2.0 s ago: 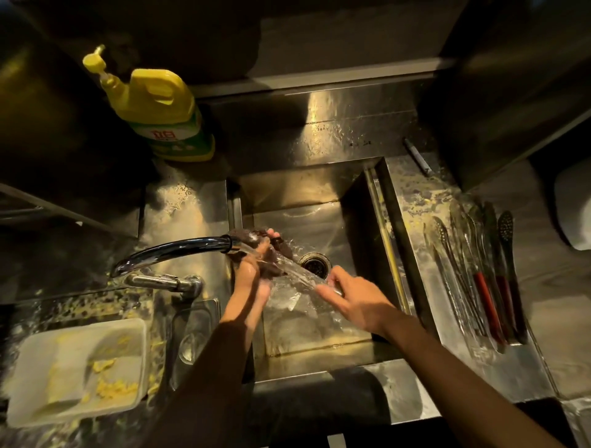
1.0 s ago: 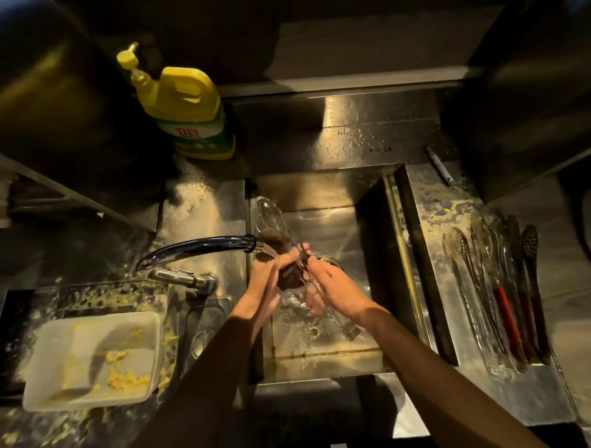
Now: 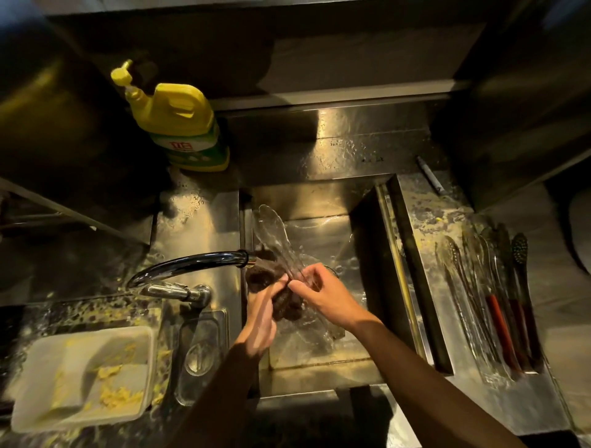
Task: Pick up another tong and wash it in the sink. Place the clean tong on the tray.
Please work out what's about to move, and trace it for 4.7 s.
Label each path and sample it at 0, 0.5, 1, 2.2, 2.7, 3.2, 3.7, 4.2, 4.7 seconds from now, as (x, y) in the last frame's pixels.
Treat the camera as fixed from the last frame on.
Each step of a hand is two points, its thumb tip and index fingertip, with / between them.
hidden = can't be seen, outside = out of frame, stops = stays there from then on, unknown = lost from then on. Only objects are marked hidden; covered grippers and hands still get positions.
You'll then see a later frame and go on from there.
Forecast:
clear plastic tongs: (295, 271) (320, 266) (374, 256) outside hidden hidden hidden hidden hidden
brown cleaning cloth: (275, 288) (282, 294) (304, 280) outside outside hidden hidden hidden outside
left hand: (288, 279)/(288, 276) (307, 295)/(299, 291) (331, 289)/(320, 276) outside outside unknown
right hand: (290, 282)/(299, 280) (310, 290)/(322, 270) (351, 283)/(366, 258) outside unknown

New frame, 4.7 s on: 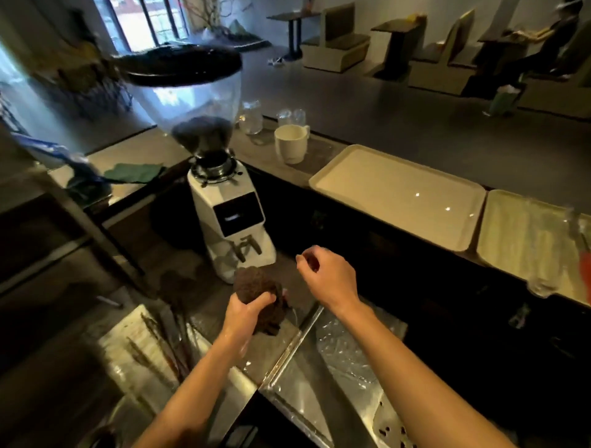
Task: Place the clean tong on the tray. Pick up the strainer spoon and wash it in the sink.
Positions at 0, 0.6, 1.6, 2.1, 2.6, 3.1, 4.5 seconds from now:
brown cleaning cloth: (260, 294) (70, 408) (87, 417) (29, 447) outside outside outside
perforated steel strainer tongs: (172, 340) (172, 340) (173, 337) (107, 380) outside outside outside
left hand: (273, 296)/(273, 291) (96, 406)/(94, 400) (96, 403)/(99, 400) (34, 434)/(34, 421) outside outside outside
right hand: (299, 254)/(301, 256) (147, 357)/(157, 356) (158, 348)/(175, 342) (105, 384)/(117, 399) outside outside outside

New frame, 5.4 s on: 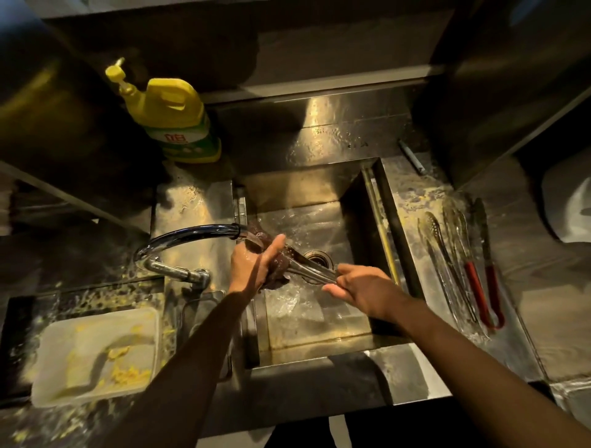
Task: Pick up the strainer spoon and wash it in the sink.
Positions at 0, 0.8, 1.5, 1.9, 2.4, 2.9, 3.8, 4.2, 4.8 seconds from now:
brown cleaning cloth: (268, 259) (290, 258) (293, 245) (290, 239) (304, 256) (278, 266) (269, 265) (283, 271) (302, 264)
perforated steel strainer tongs: (314, 272) (303, 272) (306, 267) (302, 269) (297, 261) (321, 269) (312, 269) (310, 255) (336, 240)
left hand: (283, 236)/(276, 243) (283, 238)/(294, 244) (287, 233)/(294, 239) (272, 237)/(290, 241) (301, 242)/(305, 251) (278, 250)/(279, 245) (279, 239)/(278, 253) (295, 260)/(288, 261) (322, 270)/(313, 257)
right hand: (324, 286)/(342, 296) (306, 282)/(319, 304) (311, 279)/(326, 304) (306, 275)/(322, 300) (297, 265)/(309, 292) (329, 277)/(346, 292) (309, 275)/(330, 287) (308, 266)/(316, 275) (333, 260)/(331, 270)

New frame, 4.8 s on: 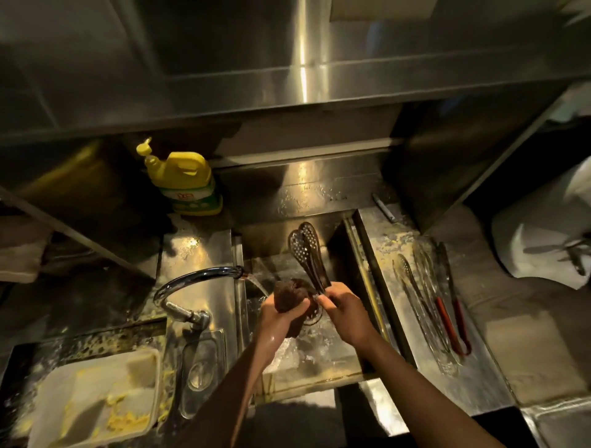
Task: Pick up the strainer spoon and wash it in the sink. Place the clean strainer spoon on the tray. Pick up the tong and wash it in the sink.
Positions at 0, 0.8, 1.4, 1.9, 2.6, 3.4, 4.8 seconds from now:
brown cleaning cloth: (293, 300) (519, 283) outside outside outside outside (418, 313)
perforated steel strainer tongs: (320, 279) outside outside hidden outside outside hidden
left hand: (310, 305)/(303, 294) (550, 289)/(533, 265) outside outside outside outside (410, 313)/(412, 296)
right hand: (320, 297)/(318, 305) (566, 288)/(548, 294) outside outside outside outside (453, 319)/(467, 307)

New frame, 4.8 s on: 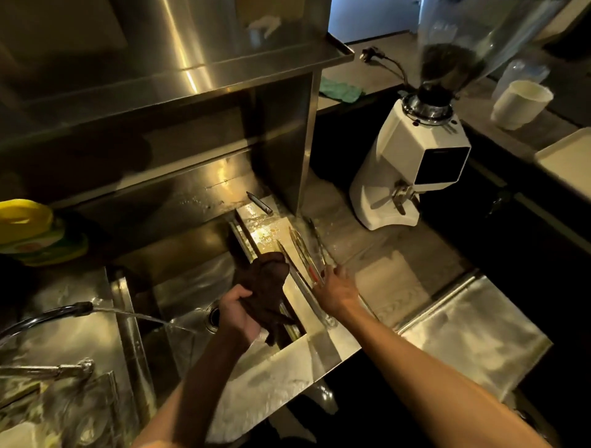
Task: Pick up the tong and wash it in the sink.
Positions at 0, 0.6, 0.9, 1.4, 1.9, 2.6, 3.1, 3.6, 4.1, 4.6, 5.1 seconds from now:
brown cleaning cloth: (266, 288) (261, 296) (222, 290) (143, 308) (154, 306) (152, 322) (141, 316) (148, 311) (171, 308) (154, 312) (138, 320)
red-handled metal tongs: (320, 270) (322, 264) (278, 270) (201, 311) (179, 311) (189, 317) (202, 298) (180, 319) (171, 318) (187, 311) (183, 324)
left hand: (252, 291)/(263, 275) (248, 293)/(264, 272) (213, 287)/(222, 280) (148, 290)/(151, 295) (166, 295)/(168, 298) (151, 295)/(150, 302) (128, 317)/(135, 311) (142, 298)/(144, 299) (161, 300)/(168, 296) (148, 301)/(147, 295) (127, 315)/(136, 310)
right hand: (314, 282)/(326, 268) (316, 269)/(319, 262) (278, 273)/(277, 281) (192, 315)/(208, 325) (172, 311)/(182, 328) (175, 318)/(197, 328) (194, 301)/(209, 315) (171, 319)/(189, 332) (161, 311)/(178, 332) (179, 308)/(199, 324) (177, 319)/(196, 338)

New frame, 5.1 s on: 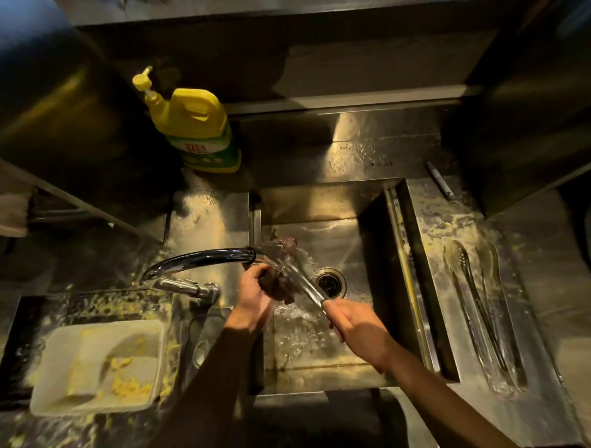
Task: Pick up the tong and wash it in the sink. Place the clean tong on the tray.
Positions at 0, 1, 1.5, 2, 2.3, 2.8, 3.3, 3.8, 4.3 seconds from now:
brown cleaning cloth: (279, 275) (272, 278) (292, 291) (341, 287) (465, 290) outside outside hidden hidden
red-handled metal tongs: (321, 301) (344, 293) (369, 282) (462, 279) outside hidden hidden hidden hidden
left hand: (269, 264)/(280, 263) (278, 265)/(273, 267) (301, 280)/(284, 281) (361, 282)/(350, 265) (508, 289)/(473, 263) outside unknown
right hand: (326, 300)/(335, 327) (334, 300)/(353, 314) (358, 289)/(365, 306) (418, 283)/(434, 306) (567, 302)/(536, 317) outside unknown

